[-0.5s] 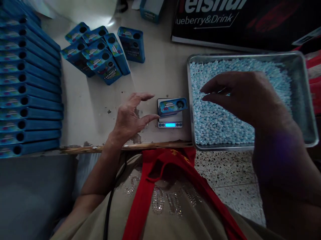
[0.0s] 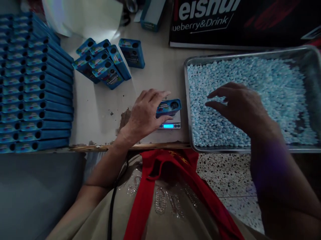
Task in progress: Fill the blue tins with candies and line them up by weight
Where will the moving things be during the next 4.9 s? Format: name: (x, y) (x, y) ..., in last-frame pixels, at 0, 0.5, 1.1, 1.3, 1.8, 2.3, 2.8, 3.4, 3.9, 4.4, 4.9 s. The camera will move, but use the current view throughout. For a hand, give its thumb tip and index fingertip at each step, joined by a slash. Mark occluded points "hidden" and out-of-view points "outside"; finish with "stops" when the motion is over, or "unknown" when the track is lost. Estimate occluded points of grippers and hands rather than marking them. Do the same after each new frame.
blue candy tin: (169, 107) (168, 108) (168, 107) (105, 72) (42, 32) hidden hidden hidden hidden hidden hidden
blue candy tin: (109, 74) (109, 74) (109, 74) (109, 78) (108, 86) (166, 109) (167, 107) (167, 107) (167, 107) (170, 105) (169, 104)
handful of pale blue candies: hidden hidden hidden hidden hidden hidden hidden hidden (244, 101) (227, 101) (226, 97)
left hand: (168, 117)/(170, 95) (165, 119)/(168, 97) (167, 107)/(169, 101) (103, 71)/(99, 57) (39, 29)/(32, 12) unknown
right hand: (208, 103)/(206, 101) (196, 107)/(195, 106) (175, 102)/(170, 98) (144, 76)/(141, 80) (114, 85)/(118, 89) (176, 113)/(171, 114) (194, 103)/(195, 104) (200, 105)/(200, 101) (253, 93)/(238, 98) (231, 91)/(227, 98) (228, 80)/(203, 90)

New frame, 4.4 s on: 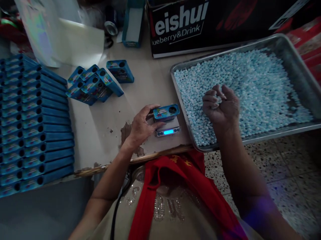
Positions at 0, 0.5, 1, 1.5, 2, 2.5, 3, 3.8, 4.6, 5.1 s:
blue candy tin: (166, 113) (165, 113) (187, 104) (192, 101) (167, 117) (167, 118) (167, 118) (31, 71) hidden hidden
blue candy tin: (110, 81) (110, 81) (110, 81) (110, 81) (110, 81) (110, 81) (110, 81) (110, 81) (137, 100) (165, 113)
handful of pale blue candies: (217, 99) (216, 95) (222, 82) (224, 79) (208, 99) (216, 105) (225, 102) hidden hidden hidden
left hand: (166, 122)/(159, 107) (168, 125)/(153, 101) (188, 111)/(186, 98) (192, 109)/(189, 95) (171, 123)/(161, 109) (141, 122)/(133, 113) (150, 121)/(143, 114) (49, 79)/(17, 58) unknown
right hand: (219, 89)/(217, 97) (213, 80)/(193, 92) (227, 53)/(206, 72) (249, 34)/(225, 67) (200, 90)/(203, 90) (211, 100)/(212, 97) (221, 92)/(220, 93) (125, 89)/(118, 91) (131, 94)/(141, 101) (164, 114)/(168, 116)

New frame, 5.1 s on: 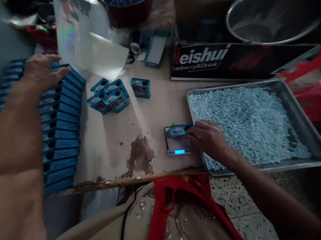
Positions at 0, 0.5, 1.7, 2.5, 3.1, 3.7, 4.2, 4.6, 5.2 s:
blue candy tin: (181, 131) (177, 127) (180, 128) (205, 124) (210, 122) (188, 136) (188, 138) (188, 138) (186, 137)
handful of pale blue candies: hidden hidden (243, 129) (255, 114) (246, 113) (221, 126) (211, 125) (213, 128) hidden
left hand: (76, 64)/(65, 61) (102, 112)/(92, 94) (182, 138)/(177, 119) (210, 132)/(211, 120) (214, 129)/(212, 117) (182, 142)/(175, 125) (153, 140)/(149, 130) (158, 141)/(153, 130) (188, 145)/(178, 126)
right hand: (183, 133)/(185, 135) (211, 126)/(206, 122) (238, 121)/(232, 124) (278, 94)/(242, 106) (268, 93)/(251, 106) (213, 132)/(213, 132) (201, 132)/(203, 133) (200, 136)/(204, 134) (222, 125)/(220, 122)

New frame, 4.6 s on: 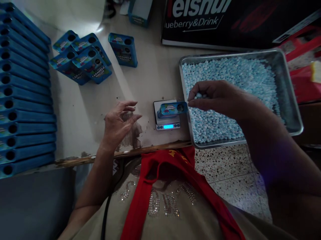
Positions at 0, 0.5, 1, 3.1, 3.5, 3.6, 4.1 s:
blue candy tin: (173, 109) (172, 109) (183, 93) hidden hidden hidden hidden
blue candy tin: (123, 49) (123, 49) (123, 49) (123, 49) (119, 55) (128, 60) (170, 108)
left hand: (142, 115)/(137, 103) (173, 118)/(164, 99) (178, 102)/(187, 97) unknown
right hand: (185, 105)/(190, 104) (209, 97)/(207, 94) (202, 87)/(190, 94) (168, 69)/(166, 67) (118, 60)/(121, 56) (128, 66)/(129, 61) (175, 114)/(171, 98)

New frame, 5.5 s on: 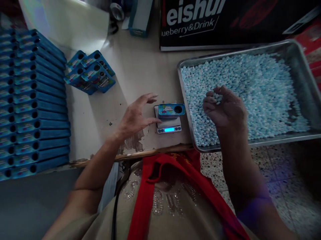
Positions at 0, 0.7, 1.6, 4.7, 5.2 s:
blue candy tin: (76, 79) (76, 79) (76, 79) (76, 85) (131, 112)
left hand: (161, 123)/(157, 96) (166, 123)/(164, 101) (169, 123)/(169, 100) (87, 92)/(75, 84) (132, 115)/(127, 106)
right hand: (215, 85)/(214, 97) (201, 104)/(202, 100) (202, 103)/(211, 99) unknown

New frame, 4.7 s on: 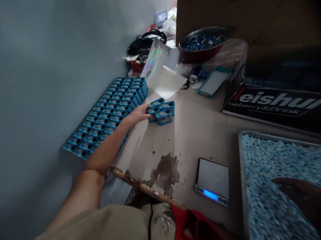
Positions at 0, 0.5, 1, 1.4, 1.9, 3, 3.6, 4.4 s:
blue candy tin: (152, 113) (189, 156) (228, 181) (228, 181) (228, 181) (228, 181) (230, 179) (228, 177)
handful of pale blue candies: hidden hidden outside outside (305, 198) (277, 187) (303, 203) (285, 211)
left hand: (154, 118)/(150, 111) (185, 156)/(184, 146) (208, 179)/(212, 156) (189, 165)/(191, 160) (204, 176)/(204, 163) (212, 183)/(203, 163) (232, 178)/(234, 176) (202, 197)/(205, 202)

